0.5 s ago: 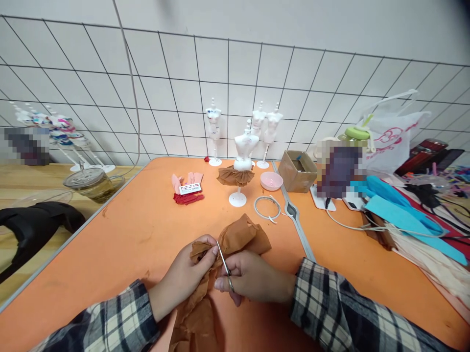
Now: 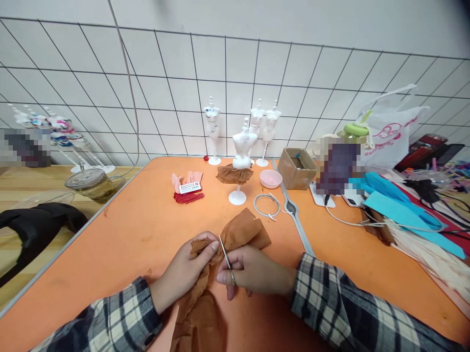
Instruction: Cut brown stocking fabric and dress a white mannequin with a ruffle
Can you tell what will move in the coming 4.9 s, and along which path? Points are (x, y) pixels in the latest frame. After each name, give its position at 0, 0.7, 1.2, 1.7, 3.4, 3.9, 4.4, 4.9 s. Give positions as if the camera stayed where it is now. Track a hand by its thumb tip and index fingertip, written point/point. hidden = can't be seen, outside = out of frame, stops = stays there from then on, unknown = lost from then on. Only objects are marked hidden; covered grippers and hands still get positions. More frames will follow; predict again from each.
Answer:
small metal scissors: (229, 266) (225, 224) (196, 215) (195, 204) (260, 209) (260, 218) (260, 220) (252, 221)
long brown stocking piece: (245, 233) (241, 208) (241, 208) (241, 208) (229, 213) (221, 226) (213, 239) (195, 240)
crumpled brown stocking piece: (198, 311) (193, 201) (192, 201) (193, 192) (213, 189) stops
pink and red fabric bundle with white label: (189, 188) (189, 188) (184, 184) (188, 177) (185, 181) stops
left hand: (218, 240)/(216, 250) (192, 213)/(200, 197) (172, 186)/(173, 186) (183, 183)/(182, 179) (216, 208)/(215, 213) unknown
right hand: (216, 282)/(220, 287) (205, 234)/(209, 233) (194, 225)/(200, 214) (192, 215)/(193, 201) (251, 218)/(241, 209) (249, 225)/(248, 220) (250, 229)/(249, 219) (252, 229)/(250, 224)

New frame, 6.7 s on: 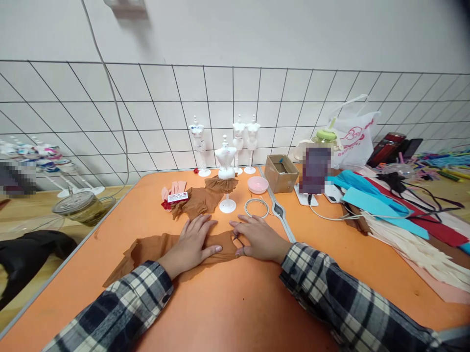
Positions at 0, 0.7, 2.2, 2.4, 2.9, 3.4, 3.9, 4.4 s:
small metal scissors: (239, 242) (237, 234) (228, 257) (226, 260) (230, 267) stops
long brown stocking piece: (176, 250) (180, 256) (182, 258) (182, 261) (187, 269) (187, 269) (186, 270) (189, 273)
left hand: (219, 246)/(218, 224) (225, 243)/(225, 245) (219, 243)/(223, 224) (219, 246)/(222, 237) (222, 252)/(217, 254) (221, 247)/(222, 239) (220, 251)/(216, 255) (222, 251)/(216, 255)
right hand: (235, 257)/(233, 240) (233, 238)/(233, 233) (217, 275)/(224, 281) (216, 283)/(223, 287) (222, 285)/(221, 285) (221, 286)/(215, 286) (221, 291)/(213, 290) (220, 282)/(215, 285)

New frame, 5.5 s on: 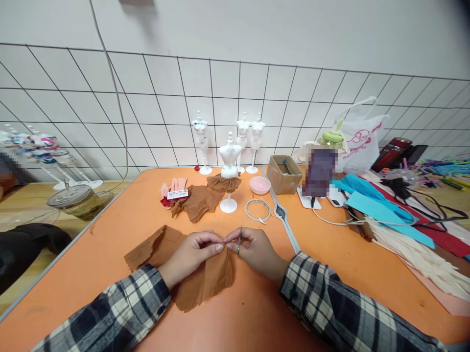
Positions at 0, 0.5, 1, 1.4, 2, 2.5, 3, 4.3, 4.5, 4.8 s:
small metal scissors: (239, 242) (296, 170) (291, 174) (293, 173) (248, 235) (247, 238) (240, 268) stops
long brown stocking piece: (189, 272) (189, 263) (191, 244) (194, 242) (202, 243) (203, 247) (201, 241) (216, 243) stops
left hand: (224, 247)/(225, 248) (223, 240)/(224, 243) (227, 258)/(228, 245) (226, 257)/(226, 238) (218, 242)/(217, 225) (212, 247)/(203, 248) (208, 238)/(215, 233) (225, 242)/(227, 234) (226, 248)/(229, 234) (225, 247)/(232, 240)
right hand: (227, 246)/(225, 243) (292, 171)/(292, 169) (288, 176)/(288, 174) (289, 175)/(290, 170) (245, 252)/(236, 232) (243, 253)/(235, 231) (228, 281)/(230, 290) (221, 282)/(225, 290) (222, 284)/(225, 289) (224, 283)/(227, 290)

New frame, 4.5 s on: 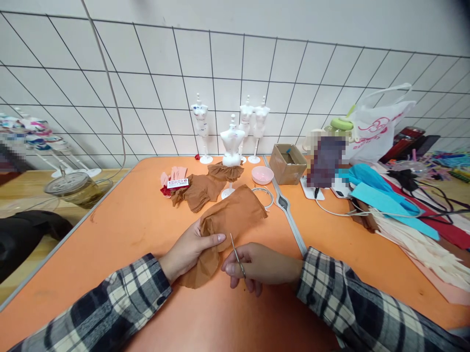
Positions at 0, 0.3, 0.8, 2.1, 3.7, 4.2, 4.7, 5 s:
left hand: (227, 237)/(230, 224) (226, 236)/(233, 229) (228, 240)/(234, 223) (231, 238)/(233, 223) (234, 245)/(238, 229) (234, 249)/(239, 233) unknown

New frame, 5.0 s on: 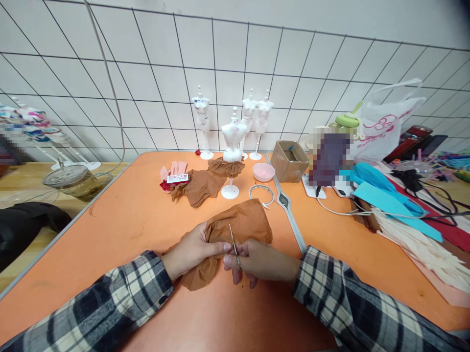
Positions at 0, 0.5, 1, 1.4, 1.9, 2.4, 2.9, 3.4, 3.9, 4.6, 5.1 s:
long brown stocking piece: (219, 235) (219, 235) (220, 238) (218, 240) (218, 244) (215, 246) (216, 245) (215, 242) (217, 246) (217, 251) (217, 253)
left hand: (234, 248)/(237, 242) (234, 248)/(240, 241) (231, 234)/(236, 243) (233, 236)/(239, 236) (226, 238)/(235, 231) (222, 242)/(238, 237) (229, 231)/(239, 230) (227, 229)/(235, 229) (231, 237)/(241, 236) (233, 242)/(243, 241) (230, 239)/(242, 239)
right hand: (221, 262)/(231, 275) (222, 264)/(230, 274) (223, 264)/(230, 273) (223, 263)/(228, 272) (226, 270)/(227, 271) (227, 274)/(229, 276) (224, 266)/(239, 282) (223, 268)/(231, 277) (223, 266)/(240, 281) (223, 267)/(229, 276) (222, 268)/(236, 282)

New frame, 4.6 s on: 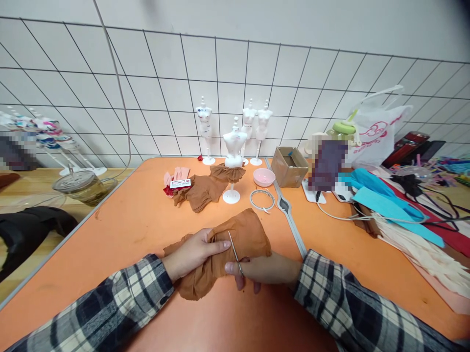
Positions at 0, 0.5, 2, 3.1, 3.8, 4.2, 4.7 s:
small metal scissors: (236, 255) (235, 254) (237, 256) (236, 256) (237, 257) (237, 258) (240, 264)
long brown stocking piece: (219, 254) (219, 256) (220, 254) (218, 258) (214, 259) (212, 261) (210, 264)
left hand: (235, 245)/(245, 245) (232, 242)/(244, 242) (231, 237)/(241, 240) (234, 245)/(240, 254) (232, 238)/(226, 248) (230, 243)/(232, 224) (232, 256)/(233, 240)
right hand: (225, 270)/(231, 280) (224, 271)/(237, 285) (225, 267)/(240, 287) (226, 271)/(235, 281) (226, 274)/(232, 276) (228, 280)/(227, 279) (231, 289)/(235, 286)

